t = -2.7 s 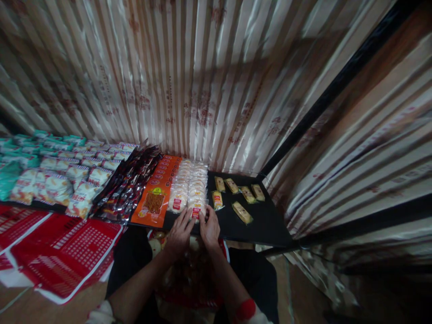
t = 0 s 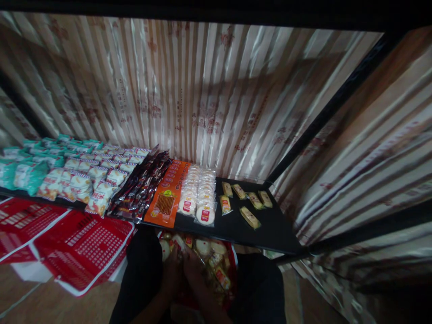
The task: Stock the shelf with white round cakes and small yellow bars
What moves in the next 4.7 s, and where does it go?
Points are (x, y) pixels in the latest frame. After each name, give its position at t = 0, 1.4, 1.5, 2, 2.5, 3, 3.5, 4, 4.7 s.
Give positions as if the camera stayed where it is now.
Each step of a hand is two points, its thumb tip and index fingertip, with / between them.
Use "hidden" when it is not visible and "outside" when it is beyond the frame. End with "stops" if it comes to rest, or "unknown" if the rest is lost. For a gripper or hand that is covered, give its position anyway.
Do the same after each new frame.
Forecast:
white round cake in clear wrapper: (179, 243) (189, 256) (190, 258) (186, 260) (188, 252) (186, 245) (185, 236) (185, 220) (185, 213)
left hand: (179, 261)/(179, 246) (183, 261)/(180, 242) (185, 262)/(182, 243) (186, 265)/(185, 255) (184, 255)/(181, 252) (183, 246)/(179, 245) (182, 238)/(179, 238) (181, 240)/(186, 224) (183, 233)/(186, 218)
right hand: (186, 250)/(180, 247) (199, 256)/(194, 263) (199, 258)/(196, 267) (195, 259)/(194, 263) (192, 250)/(192, 247) (192, 245)/(194, 241) (188, 238)/(190, 238) (192, 222)/(192, 224) (193, 216)/(192, 209)

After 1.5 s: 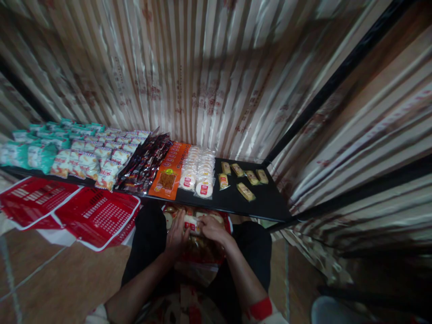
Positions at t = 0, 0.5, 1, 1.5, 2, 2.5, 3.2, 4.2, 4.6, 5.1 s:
white round cake in clear wrapper: (191, 223) (187, 224) (189, 217) (187, 212) (187, 205) (187, 193) (187, 188) stops
left hand: (186, 227)/(184, 212) (187, 229)/(186, 221) (185, 220)/(183, 218) (184, 213)/(181, 213) (183, 207)/(181, 208) (183, 209)/(187, 196) (184, 205)/(187, 192) (188, 203)/(189, 192) (185, 215)/(188, 205) (182, 249)/(185, 236)
right hand: (199, 223)/(196, 229) (195, 223)/(194, 226) (193, 215)/(192, 214) (192, 211)/(194, 208) (189, 206)/(191, 207) (192, 194)/(192, 196) (193, 190)/(192, 184) (193, 200)/(189, 192) (191, 214)/(186, 208) (186, 235)/(182, 233)

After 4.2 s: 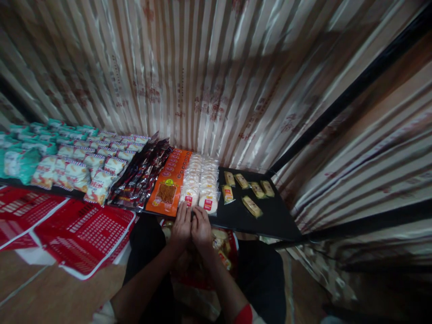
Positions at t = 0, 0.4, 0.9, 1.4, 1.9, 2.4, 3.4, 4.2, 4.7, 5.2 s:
white round cake in clear wrapper: hidden hidden hidden hidden (192, 248) (193, 244) (205, 234) (210, 214) (209, 210) (208, 206)
left hand: (189, 219)/(190, 206) (186, 234)/(189, 222) (182, 271)/(185, 255) (190, 262)/(194, 251) (189, 247)/(192, 243) (192, 240)/(193, 238) (200, 238)/(198, 236) (203, 220)/(202, 215) (201, 221)/(201, 211) (200, 220)/(202, 209)
right hand: (196, 217)/(191, 208) (194, 233)/(187, 226) (187, 256)/(182, 253) (194, 250)/(191, 254) (199, 248)/(197, 245) (200, 245)/(202, 240) (211, 233)/(208, 223) (217, 216)/(216, 214) (216, 211)/(215, 208) (215, 210)/(218, 199)

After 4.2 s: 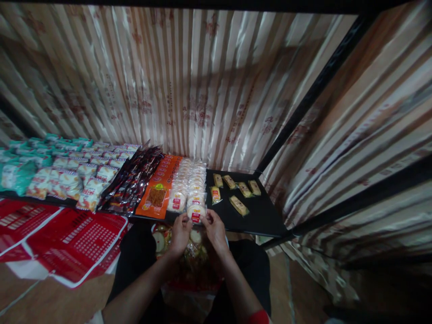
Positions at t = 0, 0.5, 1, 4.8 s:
left hand: (190, 220)/(189, 216) (188, 221)/(189, 212) (188, 221)/(189, 210) (179, 262)/(184, 250)
right hand: (202, 216)/(203, 213) (202, 211)/(202, 208) (202, 211)/(205, 200) (184, 244)/(178, 242)

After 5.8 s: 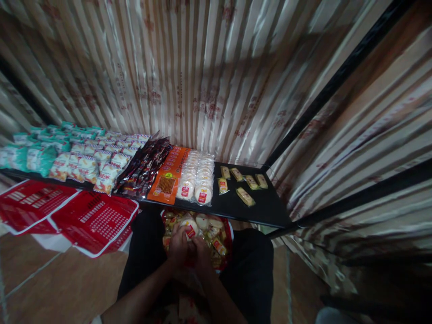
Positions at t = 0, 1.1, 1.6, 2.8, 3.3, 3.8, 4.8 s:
white round cake in clear wrapper: (190, 230) (186, 198) (186, 195) stops
left hand: (182, 233)/(190, 231) (187, 207)/(181, 193) (188, 202)/(184, 190) (190, 198)/(186, 187) (191, 198)/(185, 186) (191, 209)/(190, 196) (199, 234)/(202, 226)
right hand: (190, 239)/(189, 238) (190, 202)/(191, 200) (192, 204)/(191, 196) (204, 194)/(210, 185) (203, 193)/(210, 184) (205, 201)/(214, 190) (205, 234)/(201, 228)

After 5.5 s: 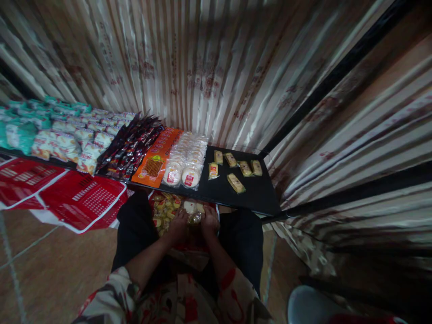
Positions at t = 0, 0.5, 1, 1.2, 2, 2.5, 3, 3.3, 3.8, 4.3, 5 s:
white round cake in clear wrapper: hidden hidden (191, 215) (190, 214) (188, 208) (186, 218) (188, 209) (191, 198) (192, 188) (192, 183) (191, 180)
left hand: (186, 225)/(191, 215) (184, 220)/(188, 211) (189, 219)/(191, 207) (188, 215)/(190, 212) (184, 206)/(183, 209) (184, 218)/(186, 219) (185, 207)/(186, 204) (185, 198)/(185, 191) (186, 187)/(187, 183) (184, 185)/(185, 177) (185, 184)/(177, 170)
right hand: (205, 214)/(203, 207) (210, 210)/(207, 210) (199, 216)/(196, 217) (197, 210)/(195, 210) (194, 211)/(196, 204) (190, 223)/(186, 210) (190, 211)/(191, 206) (193, 200)/(194, 196) (198, 189)/(198, 189) (197, 189)/(200, 182) (194, 186)/(200, 179)

